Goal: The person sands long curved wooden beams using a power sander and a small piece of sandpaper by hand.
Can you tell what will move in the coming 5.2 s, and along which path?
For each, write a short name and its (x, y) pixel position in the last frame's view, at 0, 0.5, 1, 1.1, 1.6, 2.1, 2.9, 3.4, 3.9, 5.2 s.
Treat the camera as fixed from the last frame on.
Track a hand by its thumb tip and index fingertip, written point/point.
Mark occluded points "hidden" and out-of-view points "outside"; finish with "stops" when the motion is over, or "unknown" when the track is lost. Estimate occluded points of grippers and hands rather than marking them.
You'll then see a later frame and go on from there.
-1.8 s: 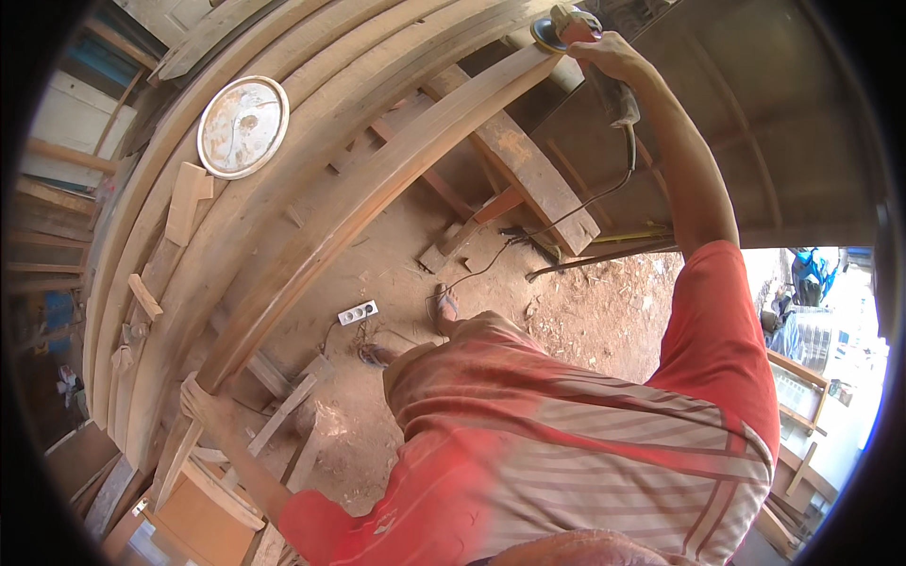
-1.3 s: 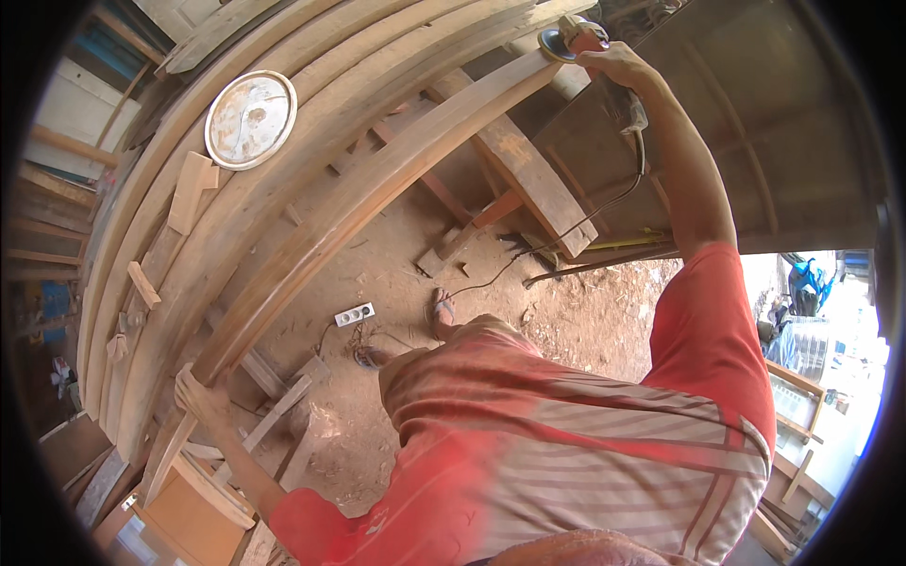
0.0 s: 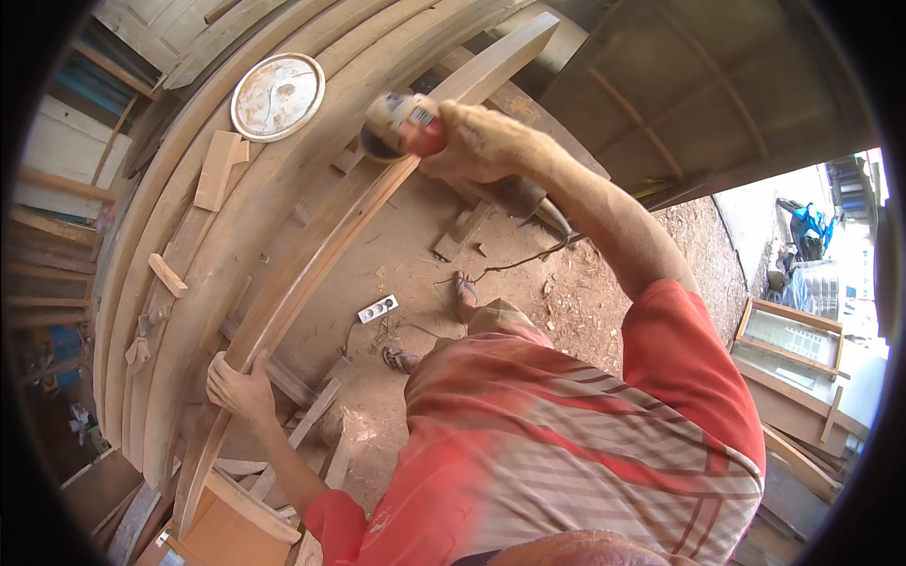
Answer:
red corded power sander: (432, 139) (511, 45) (247, 369) (241, 379) (403, 167) (221, 494) (194, 496) (233, 436) (382, 383) (540, 347)
long curved wooden beam with orange streak: (347, 212) (323, 238) (243, 361) stops
left hand: (256, 351)/(218, 353) (256, 357)/(216, 356) (243, 375)/(203, 372) (237, 403)/(211, 396) (303, 433)/(299, 422) (268, 441)/(290, 390) (194, 493)/(191, 464) (282, 346)/(317, 315) (249, 401)/(224, 388) (503, 374)/(491, 362)
right hand: (432, 161)/(450, 132) (521, 57)/(537, 65) (307, 306)/(320, 259) (301, 316)/(315, 270) (456, 120)/(469, 113) (253, 406)/(255, 382) (204, 475)/(190, 445) (286, 304)/(308, 277) (511, 231)/(495, 226) (480, 327)/(477, 334)

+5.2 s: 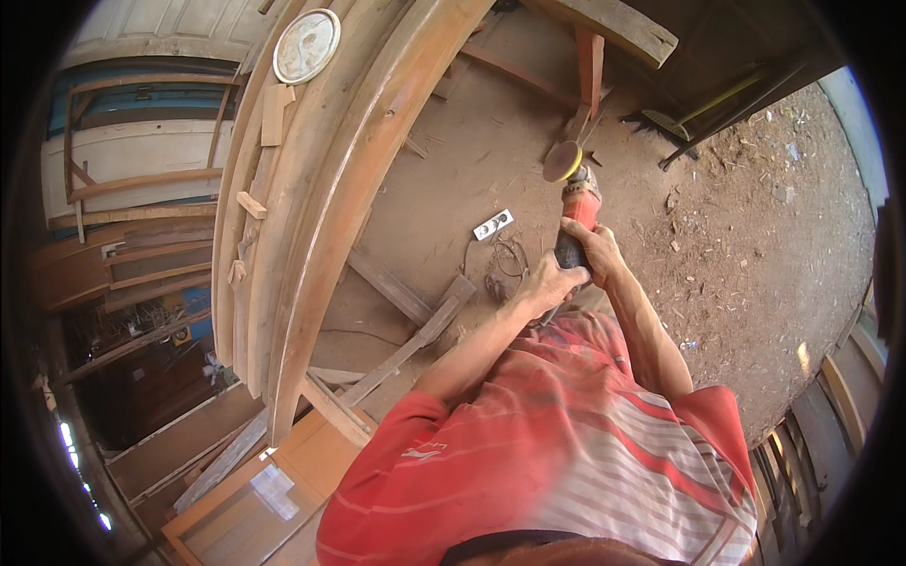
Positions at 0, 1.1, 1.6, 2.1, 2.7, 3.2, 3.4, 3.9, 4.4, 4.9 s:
red corded power sander: (578, 215) (610, 161) (595, 130) (621, 126) (618, 143) stops
long curved wooden beam with orange streak: (347, 177) (347, 177) (347, 177) (347, 177) (327, 134) (382, 124) (383, 124) (358, 170) (363, 177) (397, 203)
right hand: (565, 221)/(566, 231) (624, 193)/(629, 199) (616, 149)/(621, 152) (638, 155)/(644, 154) (650, 217)/(665, 223) (569, 238)/(575, 235) (514, 198)/(522, 193) (429, 168)/(447, 169) (418, 149)/(435, 154) (464, 133)/(453, 144)

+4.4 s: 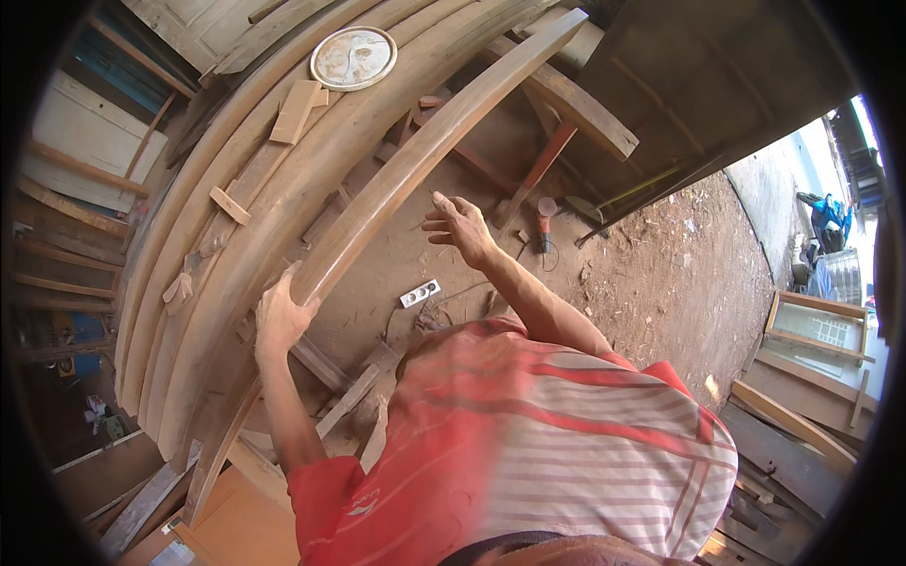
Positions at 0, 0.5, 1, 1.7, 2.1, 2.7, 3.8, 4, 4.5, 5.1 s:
long curved wooden beam with orange streak: (371, 209) (399, 247) (398, 264) (351, 296) stops
small folded piece of sandpaper: (178, 290) (178, 290) (178, 290) (178, 290) (185, 289) (354, 302) (464, 278) (432, 285) (393, 281) (422, 286)
left hand: (316, 302)/(296, 261) (356, 332)/(344, 296) (358, 326)/(350, 297) (334, 311)/(301, 293) (189, 314)/(172, 280) (362, 311)/(309, 266) (482, 292)/(440, 249) (452, 300)/(411, 258) (408, 292)/(374, 261) (438, 293)/(383, 280)
right hand: (438, 193)/(434, 205) (482, 188)/(454, 199) (472, 231)/(465, 248) (467, 277)/(479, 276) (478, 298)/(493, 290) (451, 321)/(454, 287) (481, 309)/(491, 288) (454, 313)/(461, 294) (422, 320)/(422, 296) (456, 296)/(453, 273)

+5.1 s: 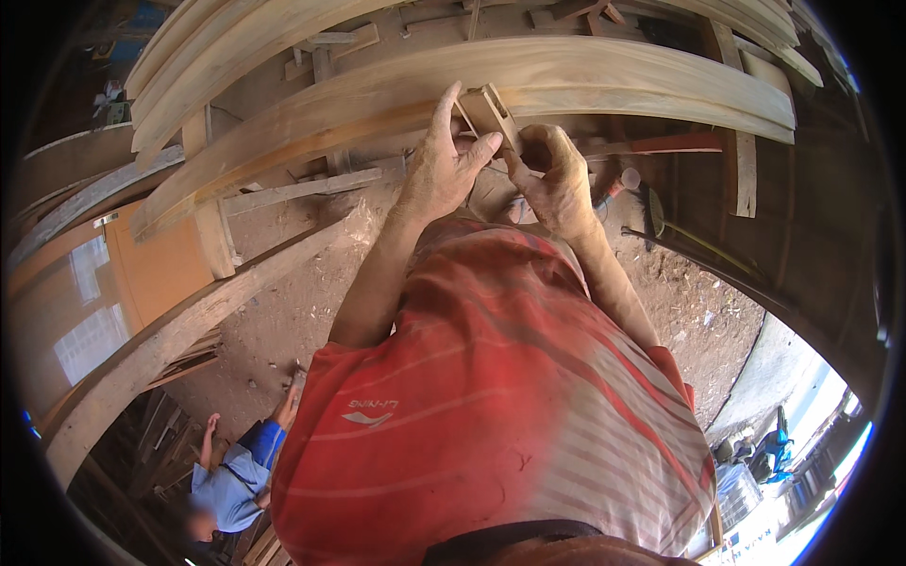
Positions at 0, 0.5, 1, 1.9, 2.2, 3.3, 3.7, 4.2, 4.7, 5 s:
small folded piece of sandpaper: (486, 119) (436, 136) (377, 157) (393, 188) (420, 183) (531, 101) (430, 113) (419, 114) (288, 147) (364, 126)
left hand: (494, 137)/(452, 87) (452, 154)/(412, 102) (378, 159)/(354, 119) (415, 187)/(378, 154) (440, 182)/(394, 154) (438, 209)/(426, 198) (435, 258)/(425, 255) (412, 318)/(413, 319) (370, 289)/(365, 290) (424, 321)/(424, 326)
right hand: (507, 155)/(523, 134) (465, 172)/(477, 145) (423, 183)/(426, 161) (446, 199)/(429, 173) (468, 198)/(458, 176) (539, 110)/(534, 95) (432, 115)/(432, 98) (434, 112)/(425, 98) (295, 150)/(297, 134) (389, 122)/(387, 109)

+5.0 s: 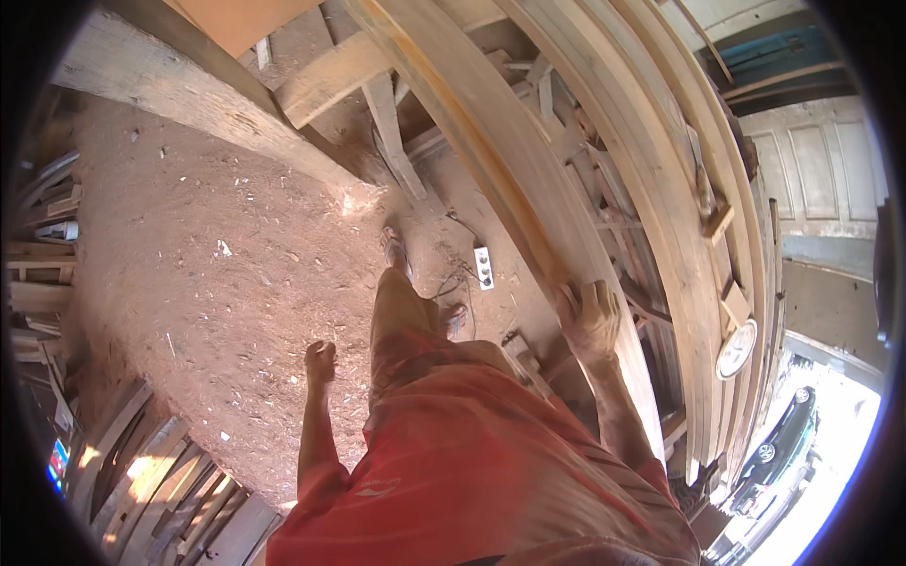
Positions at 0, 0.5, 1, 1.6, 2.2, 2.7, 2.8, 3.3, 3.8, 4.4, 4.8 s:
small folded piece of sandpaper: (569, 294) (411, 52) outside outside (360, 7) outside outside outside outside outside outside
left hand: (330, 343)/(320, 340) (115, 192)/(138, 153) (97, 182)/(121, 121) (95, 172)/(111, 125) (97, 177)/(109, 137) (110, 191)/(117, 153) (114, 193)/(119, 156) (122, 215)/(123, 181) (125, 213)/(126, 180) (123, 207)/(126, 177) (114, 188)/(121, 159)
right hand: (563, 296)/(576, 293) (408, 57)/(425, 52) outside outside (349, 1)/outside outside outside outside outside outside outside

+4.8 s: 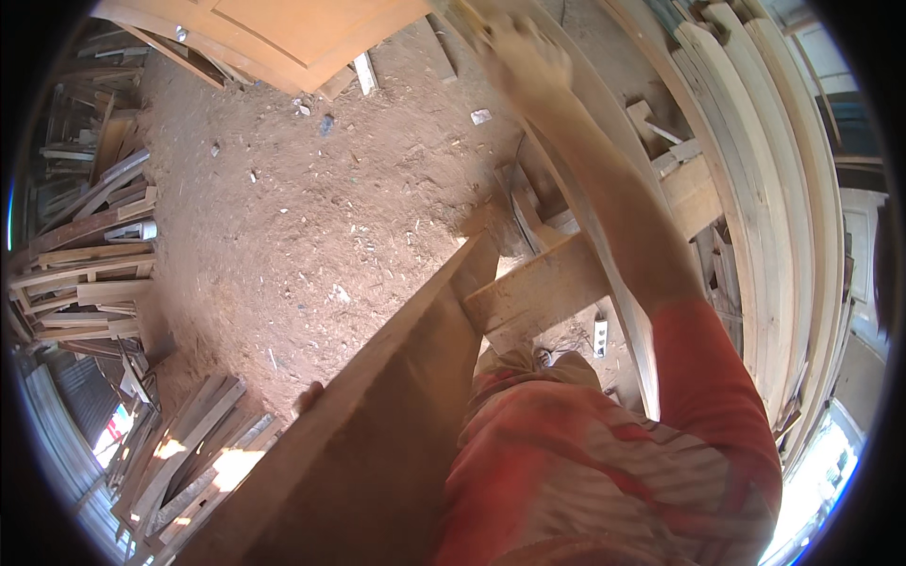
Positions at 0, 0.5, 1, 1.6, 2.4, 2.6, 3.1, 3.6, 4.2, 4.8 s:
small folded piece of sandpaper: (484, 38) (467, 21) (518, 88) (556, 150) (597, 207) (655, 398) (612, 219) (666, 449) (644, 357) (647, 334)
left hand: (302, 456)/(276, 401) (290, 446)/(270, 389) (293, 452)/(273, 394) (310, 481)/(288, 426) (335, 481)/(305, 420) (302, 453)/(280, 394) (316, 445)/(309, 384) (341, 431)/(335, 390) (576, 426)/(573, 400) (569, 371)/(559, 338)
right hand: (482, 44)/(494, 37) (493, 40)/(503, 33) (531, 112)/(533, 91) (556, 167)/(564, 143) (591, 225)/(600, 206) (652, 392)/(660, 386) (602, 245)/(604, 225) (660, 449)/(672, 445) (635, 361)/(649, 345) (633, 351)/(646, 340)

